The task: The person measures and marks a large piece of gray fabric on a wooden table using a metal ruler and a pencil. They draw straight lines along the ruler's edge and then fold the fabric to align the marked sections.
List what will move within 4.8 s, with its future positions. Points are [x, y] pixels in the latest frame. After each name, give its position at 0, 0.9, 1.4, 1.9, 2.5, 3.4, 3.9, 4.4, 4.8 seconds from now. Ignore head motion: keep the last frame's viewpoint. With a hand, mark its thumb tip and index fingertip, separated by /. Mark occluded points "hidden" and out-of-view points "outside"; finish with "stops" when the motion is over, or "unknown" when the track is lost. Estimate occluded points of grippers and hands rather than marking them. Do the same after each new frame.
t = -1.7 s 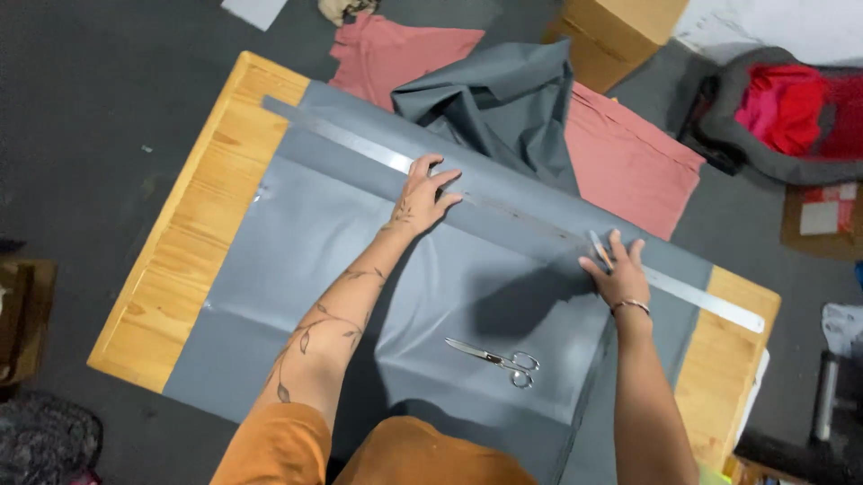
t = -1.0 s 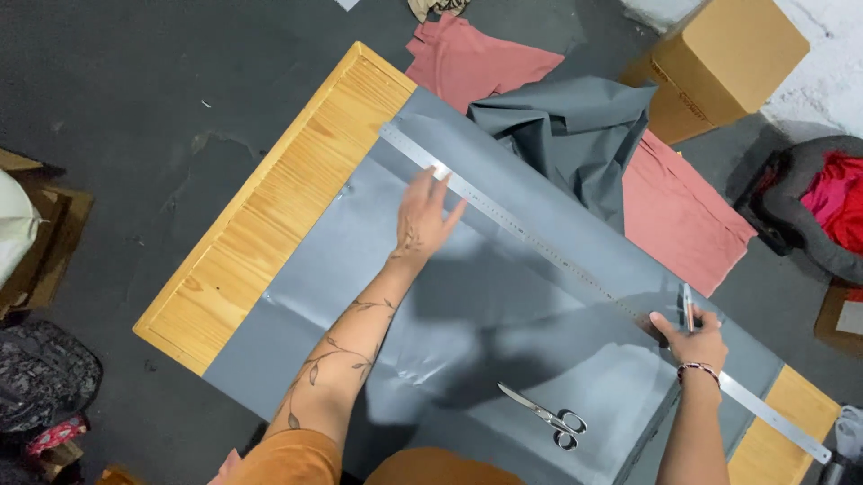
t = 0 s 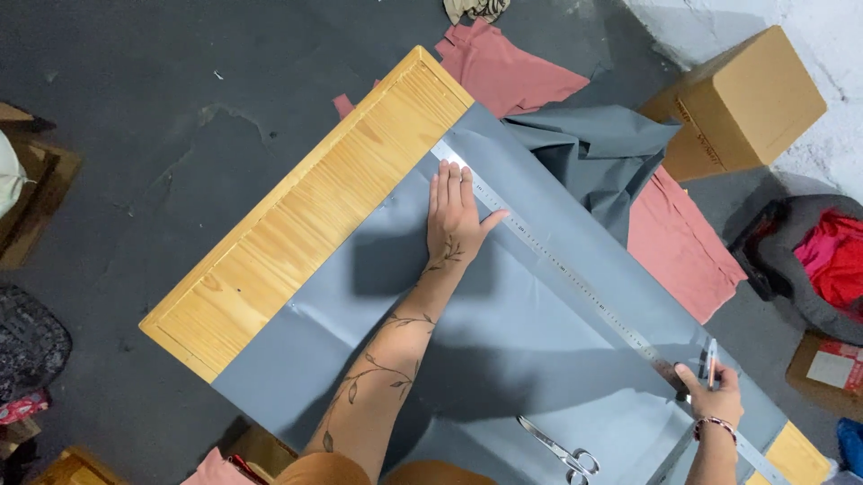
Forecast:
long metal ruler: [607, 317] [633, 338] [649, 332] [646, 340] [622, 331] [650, 327] [608, 293] [612, 302] [658, 334]
orange pencil with clear cap: [711, 364] [709, 366] [785, 412] [788, 421] [761, 408] [785, 418] [764, 406] [747, 396] [777, 415]
left hand: [511, 211]/[466, 170] [528, 232]/[475, 172] [532, 234]/[480, 171] [486, 206]/[464, 185] [471, 202]/[451, 186] [530, 226]/[486, 163] [531, 220]/[472, 160] stops
right hand: [678, 366]/[709, 372] [681, 363]/[715, 360] [774, 402]/[755, 397] [801, 422]/[761, 405] [725, 381]/[733, 386] [737, 391]/[742, 398] unknown

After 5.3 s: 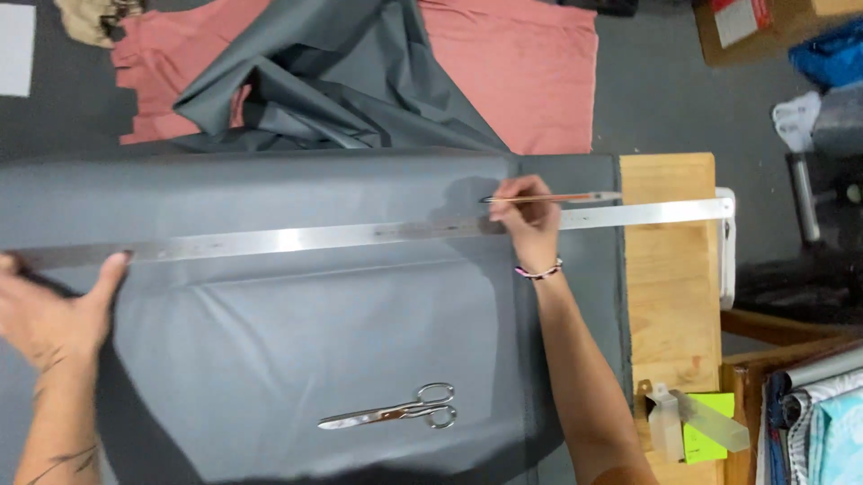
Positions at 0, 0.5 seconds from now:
long metal ruler: [371, 234] [398, 238]
orange pencil with clear cap: [550, 198] [534, 207]
left hand: [122, 259]/[22, 260] [111, 261]/[63, 272]
right hand: [493, 203]/[508, 202] [485, 217]/[488, 216]

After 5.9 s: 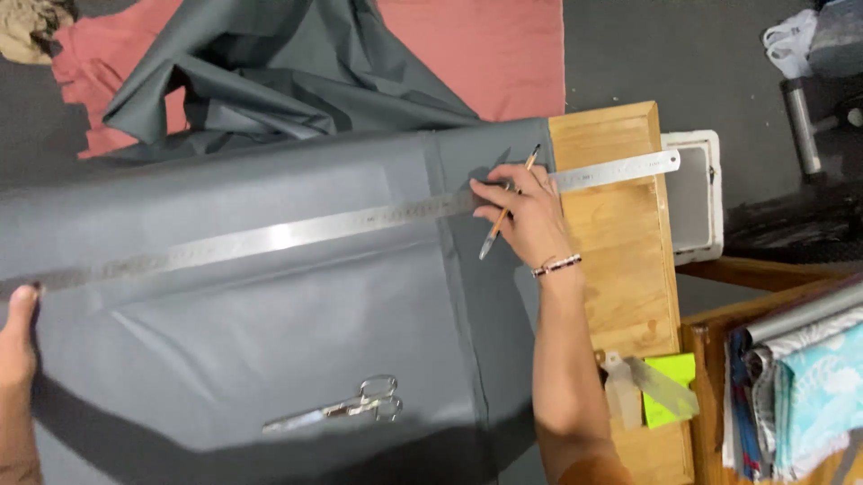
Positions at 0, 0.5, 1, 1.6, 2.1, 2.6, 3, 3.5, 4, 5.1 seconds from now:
long metal ruler: [337, 224] [302, 234] [360, 271] [347, 446] [438, 405] [443, 378] stops
orange pencil with clear cap: [508, 205] [501, 193] [511, 298] outside outside outside outside [658, 392] [665, 388] [669, 385]
metal scissors: [340, 408] [340, 408] [340, 408] [340, 408] [340, 408] [349, 405] [351, 390] [447, 408] [502, 427] [591, 390]
small translucent bottle: [622, 391] [622, 391] [622, 391] [622, 391] [622, 391] [622, 391] [622, 391] [622, 391] [622, 391] outside
left hand: [25, 288]/[35, 282] [17, 300]/outside [178, 448]/[123, 418] outside/[277, 483] outside [355, 447]/[354, 422] [353, 414]/[343, 406] [465, 437]/[457, 422] [524, 451]/[515, 447] [631, 423]/[602, 411]
right hand: [478, 207]/[473, 188] [477, 212]/[488, 198] [474, 285]/[509, 285] outside outside outside outside [660, 419]/[674, 406] [674, 406]/[680, 398] outside

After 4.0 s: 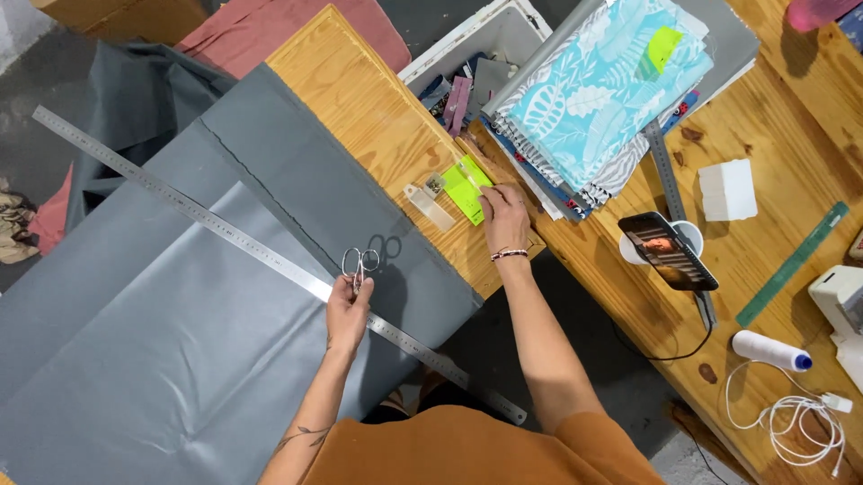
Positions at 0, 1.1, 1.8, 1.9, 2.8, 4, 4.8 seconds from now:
metal scissors: [356, 279] [368, 211] [403, 190] [403, 187] [389, 183] [455, 182] [453, 193]
small translucent bottle: [430, 207] [487, 217] [439, 181] [435, 180] [437, 196] [503, 168] [503, 168]
left hand: [369, 283]/[367, 286] [405, 216]/[375, 219] [425, 196]/[411, 196] [428, 194]/[412, 195] [412, 190]/[401, 188] [461, 187]/[460, 192] [295, 344]/[302, 333]
right hand: [480, 197]/[482, 190] [454, 221]/[477, 203] [422, 200]/[448, 175] [422, 198]/[445, 176] [431, 210]/[440, 189] [480, 211]/[476, 203] [346, 321]/[349, 297]

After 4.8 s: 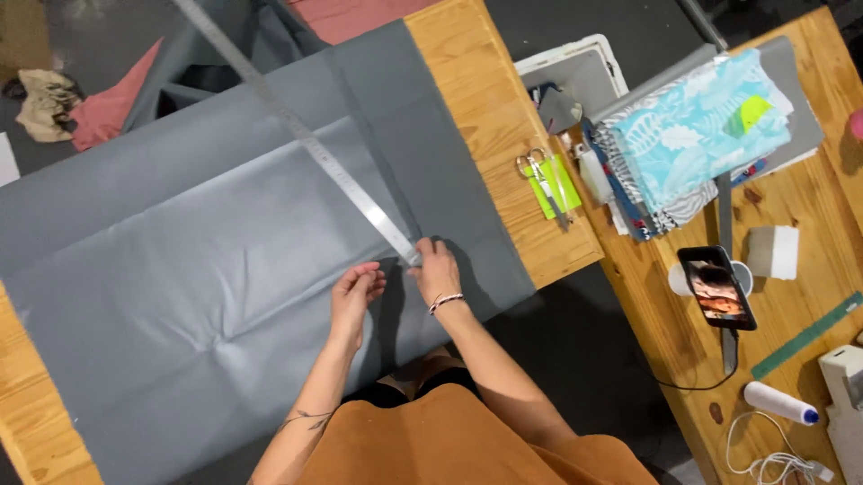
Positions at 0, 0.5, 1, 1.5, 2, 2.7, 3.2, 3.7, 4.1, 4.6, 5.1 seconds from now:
long metal ruler: [371, 212] [363, 209] [472, 207] [502, 187] [471, 165] stops
large gray fabric sheet: [263, 256] [263, 256] [263, 256] [263, 256] [263, 256] [263, 256] [315, 245] [260, 261] [195, 267] [134, 261] [171, 238]
left hand: [373, 274]/[379, 266] [336, 305]/[342, 298] [352, 306]/[359, 301] [364, 295]/[370, 291] [253, 315]/[258, 310] outside outside/[4, 212] outside outside outside outside
right hand: [410, 273]/[419, 251] [431, 263]/[441, 259] [495, 242]/[500, 235] [510, 229]/[526, 221] [477, 234]/[487, 229] [342, 332]/[349, 325] [409, 355]/[401, 361] [368, 360]/[360, 370] [342, 374]/[362, 375] [326, 270]/[340, 295] [352, 167]/[371, 192]

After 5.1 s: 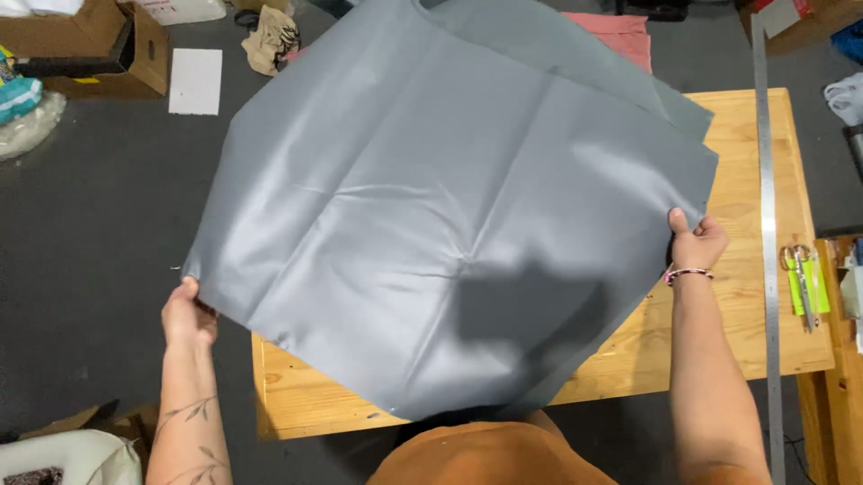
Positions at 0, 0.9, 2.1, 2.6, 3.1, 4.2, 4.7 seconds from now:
large gray fabric sheet: [445, 209] [441, 219] hidden [480, 173] [467, 233] [405, 253] [381, 248]
left hand: [195, 278]/[195, 276] [210, 213]/[218, 219] unknown
right hand: [676, 210]/[703, 240] [610, 241]/[626, 240] unknown

